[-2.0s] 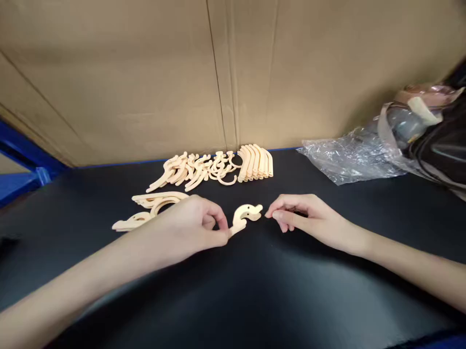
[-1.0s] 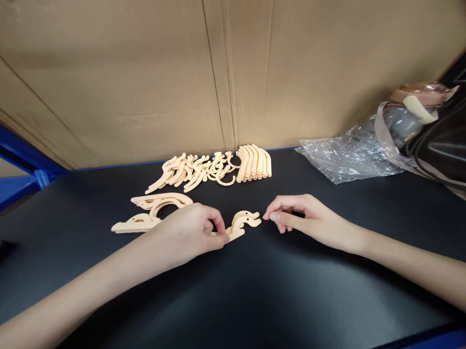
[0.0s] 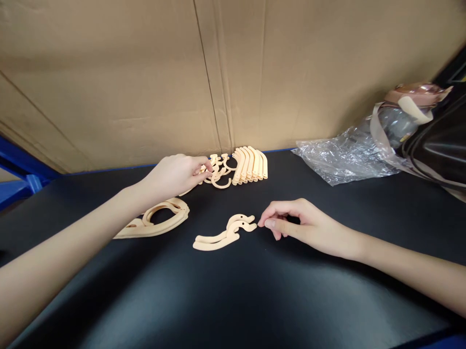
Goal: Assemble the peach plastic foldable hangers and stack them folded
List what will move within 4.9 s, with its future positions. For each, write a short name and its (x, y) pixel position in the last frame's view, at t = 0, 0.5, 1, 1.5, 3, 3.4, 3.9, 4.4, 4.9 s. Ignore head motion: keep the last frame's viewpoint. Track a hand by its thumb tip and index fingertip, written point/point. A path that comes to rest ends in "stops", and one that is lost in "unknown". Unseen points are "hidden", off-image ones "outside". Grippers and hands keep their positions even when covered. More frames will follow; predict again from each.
peach plastic hanger hook: hidden (206, 170) (205, 169) (205, 159) (268, 235) (296, 251) (292, 246) (292, 248) (285, 247)
peach plastic hanger hook: (215, 184) (215, 184) (215, 184) (215, 184) (215, 184) (220, 177) (225, 169) (208, 176) (208, 176)
left hand: (210, 172)/(207, 172) (209, 176)/(205, 181) (206, 177)/(205, 179) (208, 174)/(208, 175) (246, 271)/(250, 285) (226, 196)/(227, 197) (220, 176)/(217, 187) (216, 199)/(214, 204) (189, 226)/(204, 226)
right hand: (265, 222)/(261, 231) (264, 224)/(260, 232) (264, 225)/(260, 231) (264, 224)/(260, 232) (268, 229)/(266, 225) (271, 227)/(289, 234) (269, 223)/(274, 227) (267, 224)/(268, 220) (271, 169)/(260, 162)

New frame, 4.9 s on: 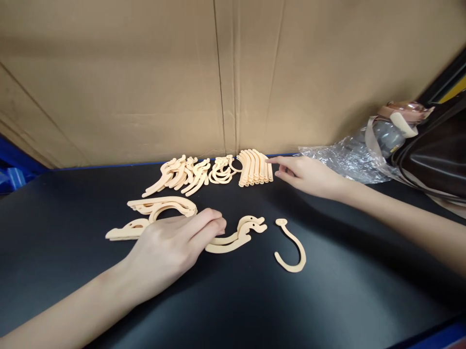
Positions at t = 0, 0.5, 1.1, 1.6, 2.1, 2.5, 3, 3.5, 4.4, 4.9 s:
peach notched hanger end piece: (239, 241) (239, 241) (239, 241) (239, 241) (239, 241) (239, 241) (239, 241) (239, 241) (239, 241) (251, 253)
peach notched hanger end piece: (235, 235) (235, 235) (235, 235) (235, 235) (235, 235) (235, 235) (235, 235) (235, 235) (235, 235) (247, 241)
peach plastic hanger hook: (300, 247) (300, 247) (300, 247) (300, 247) (300, 247) (300, 247) (300, 247) (300, 247) (296, 251) (291, 234)
peach curved hanger arm: hidden hidden hidden (276, 168) (278, 168) (282, 166) (286, 155) (242, 205) (248, 210) (248, 210)
peach curved hanger arm: hidden hidden hidden (279, 165) (281, 166) (285, 163) (287, 152) (240, 199) (244, 204) (244, 204)
left hand: (206, 226)/(220, 226) (208, 228)/(219, 236) (212, 231)/(219, 238) (213, 231)/(218, 238) (214, 232)/(218, 238) (216, 232)/(219, 237) (223, 244)/(224, 247) (224, 244)/(225, 246) (236, 249)/(237, 237) (242, 264)/(248, 251)
right hand: (279, 172)/(267, 164) (274, 163)/(267, 164) (269, 163)/(269, 169) (270, 162)/(276, 158) (272, 162)/(274, 159) (276, 161)/(281, 154) (285, 158)/(288, 145) (256, 206)/(242, 192) (298, 242)/(290, 249) (301, 236)/(303, 245)

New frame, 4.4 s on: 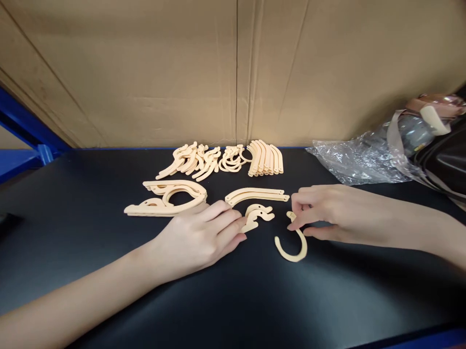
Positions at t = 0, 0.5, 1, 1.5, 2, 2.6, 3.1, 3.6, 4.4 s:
peach notched hanger end piece: (250, 225) (258, 237) (273, 279) stops
peach notched hanger end piece: (247, 215) (255, 225) (268, 270) stops
peach plastic hanger hook: (303, 239) (301, 222) (289, 184) (295, 184) (302, 167) (286, 186) (277, 196) (280, 200) (277, 204)
peach curved hanger arm: (258, 196) (258, 196) (258, 196) (255, 206) (262, 204) (222, 226) (225, 246) (231, 246) (236, 242)
left hand: (244, 232)/(246, 221) (249, 246)/(255, 235) (247, 236)/(255, 218) (237, 220)/(229, 215) (234, 194)/(230, 198) (239, 199)/(243, 216) (251, 244)/(223, 261) (252, 251)/(248, 259) (269, 254)/(258, 253)
right hand: (305, 232)/(296, 238) (310, 225)/(312, 233) (283, 197)/(281, 204) (283, 202)/(286, 204) (295, 178)/(289, 183) (278, 203)/(277, 205) (273, 213)/(267, 204) (276, 214)/(270, 207) (275, 219)/(268, 210)

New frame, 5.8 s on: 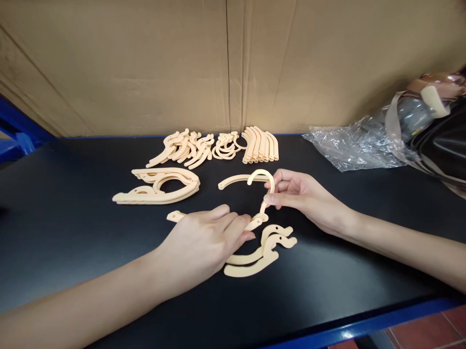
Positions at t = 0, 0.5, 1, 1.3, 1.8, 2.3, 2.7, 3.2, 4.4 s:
peach plastic hanger hook: (272, 182) (274, 185) (257, 174) (238, 171) (230, 172) (232, 176) (239, 180) (241, 185) (242, 191)
peach curved hanger arm: (218, 227) (218, 226) (224, 226) (209, 233) (191, 242) (189, 244) (191, 250) (193, 256) (199, 260)
peach curved hanger arm: (242, 177) (242, 177) (242, 177) (246, 178) (265, 185) (259, 213) (259, 210) (261, 219) (263, 227)
left hand: (251, 234)/(246, 225) (253, 232)/(250, 217) (237, 225)/(244, 218) (239, 210)/(244, 198) (232, 192)/(238, 203) (234, 192)/(242, 202) (238, 198)/(249, 209) (247, 207)/(239, 220) (250, 222)/(227, 229)
right hand: (262, 203)/(271, 195) (264, 204)/(271, 196) (275, 179)/(263, 173) (267, 193)/(252, 187) (268, 186)/(265, 189) (262, 216)/(257, 212) (263, 212)/(262, 213) (260, 224)/(270, 220) (260, 233)/(267, 223)

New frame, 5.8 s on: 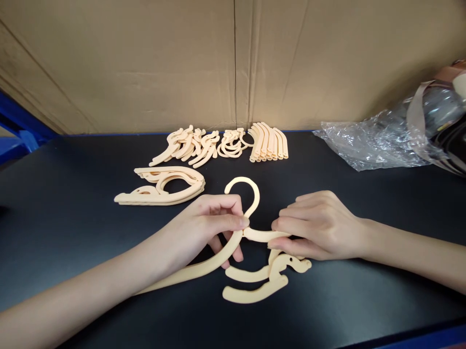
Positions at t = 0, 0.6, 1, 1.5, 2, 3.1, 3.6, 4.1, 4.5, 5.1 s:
peach notched hanger end piece: (272, 286) (272, 286) (272, 286) (272, 286) (272, 286) (279, 287) (241, 211) (241, 234) (234, 208) (234, 224)
peach plastic hanger hook: (256, 193) (267, 184) (262, 185) (267, 178) (269, 192) (271, 193) (273, 194) stops
peach curved hanger arm: (198, 270) (207, 237) (208, 236) (255, 223) (262, 221) (273, 223) (280, 221) (278, 227) (280, 220) (280, 220)
peach curved hanger arm: (277, 236) (284, 203) (271, 192) (270, 170) (270, 185) (273, 186) (274, 186) (276, 186) (271, 188) (270, 191)
left hand: (256, 221)/(236, 233) (241, 233)/(233, 243) (253, 246)/(243, 249) (250, 228)/(253, 220) (244, 227)/(263, 215) (273, 291)/(286, 275) (233, 210)/(254, 207) (260, 243)/(246, 239) (239, 209)/(224, 224) (257, 228)/(224, 239)
right hand: (271, 241)/(283, 236) (272, 216)/(274, 204) (274, 229)/(264, 207) (289, 191)/(283, 193) (291, 191)/(277, 193) (279, 219)/(271, 220) (290, 222)/(274, 218) (281, 232)/(268, 228) (275, 230)/(263, 221) (279, 236)/(268, 226)

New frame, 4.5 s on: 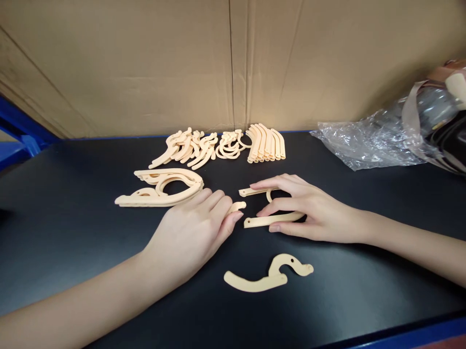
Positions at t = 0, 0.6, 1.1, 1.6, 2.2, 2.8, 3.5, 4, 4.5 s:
peach notched hanger end piece: (232, 208) (232, 224) (235, 228) (237, 231) (238, 230) (238, 231) (240, 232) stops
peach curved hanger arm: (268, 188) (266, 191) (264, 194) (265, 195) (265, 198) (265, 200) (265, 201) stops
left hand: (236, 210)/(222, 224) (254, 228)/(222, 239) (258, 235)/(224, 239) (255, 237)/(225, 240) (252, 236)/(222, 239) (253, 239)/(223, 242) (251, 234)/(224, 236) stops
right hand: (272, 229)/(260, 221) (276, 235)/(265, 225) (275, 239)/(262, 229) (273, 239)/(264, 228) (273, 240)/(276, 231) (274, 243)/(278, 233) (274, 238)/(280, 230) (276, 243)/(281, 234) (274, 243)/(282, 234)

